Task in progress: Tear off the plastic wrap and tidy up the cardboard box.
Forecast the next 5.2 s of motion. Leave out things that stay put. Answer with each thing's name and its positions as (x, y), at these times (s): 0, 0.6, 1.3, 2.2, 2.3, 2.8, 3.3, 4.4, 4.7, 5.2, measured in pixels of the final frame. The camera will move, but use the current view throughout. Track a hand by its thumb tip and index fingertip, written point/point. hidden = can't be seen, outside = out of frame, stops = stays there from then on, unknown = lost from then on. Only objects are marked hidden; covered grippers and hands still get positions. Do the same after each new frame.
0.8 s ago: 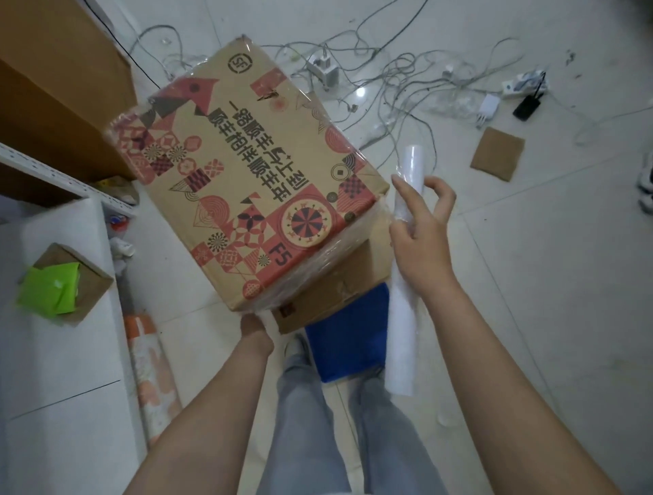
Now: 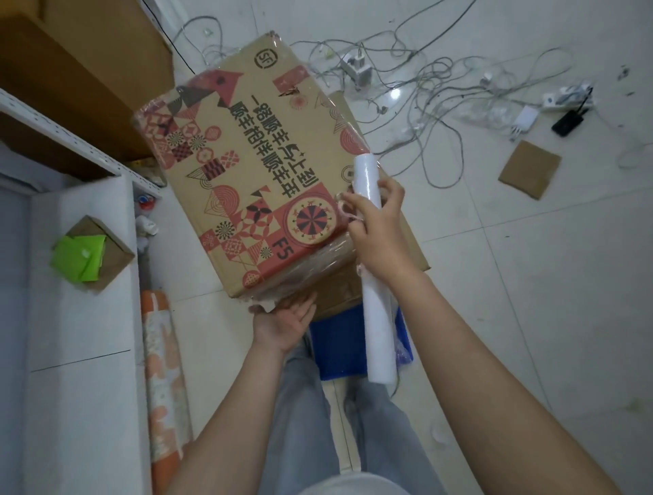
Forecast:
cardboard box with red printed patterns: (260, 168) (264, 169) (277, 150) (275, 149) (268, 150) (286, 144) stops
white roll of plastic wrap: (374, 270) (416, 240) (401, 266) (402, 266) (403, 265) (445, 256) (423, 299) (445, 311) (484, 284) (519, 329)
left hand: (253, 305)/(296, 300) (259, 283)/(270, 273) (242, 261)/(255, 245) (278, 271)/(277, 282) (292, 273)/(288, 285) (448, 245)/(475, 269) (431, 290)/(437, 297) (466, 339)/(418, 337) (506, 316)/(453, 302) (529, 317)/(473, 307)
right hand: (352, 217)/(342, 195) (395, 180)/(380, 155) (385, 199)/(371, 177) (384, 205)/(367, 181) (387, 203)/(369, 176) (421, 191)/(421, 129) (430, 226)/(432, 234) (390, 298)/(398, 301) (444, 275)/(457, 280) (468, 308)/(489, 309)

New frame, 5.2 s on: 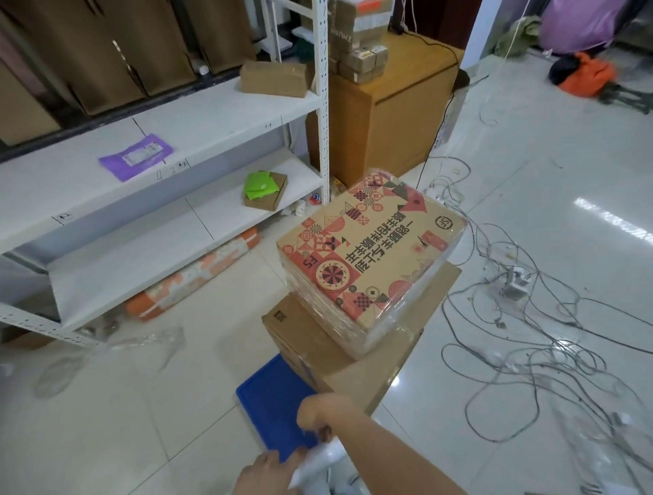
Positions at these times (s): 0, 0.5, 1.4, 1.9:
white roll of plastic wrap: (314, 464) (280, 407) (320, 369) (334, 331)
left hand: (324, 463)/(317, 421) (289, 414)/(288, 407) (324, 370)/(315, 374) (332, 323)/(327, 323)
right hand: (315, 419)/(319, 431) (277, 369)/(300, 388) (366, 391)/(362, 396) (425, 394)/(426, 401)

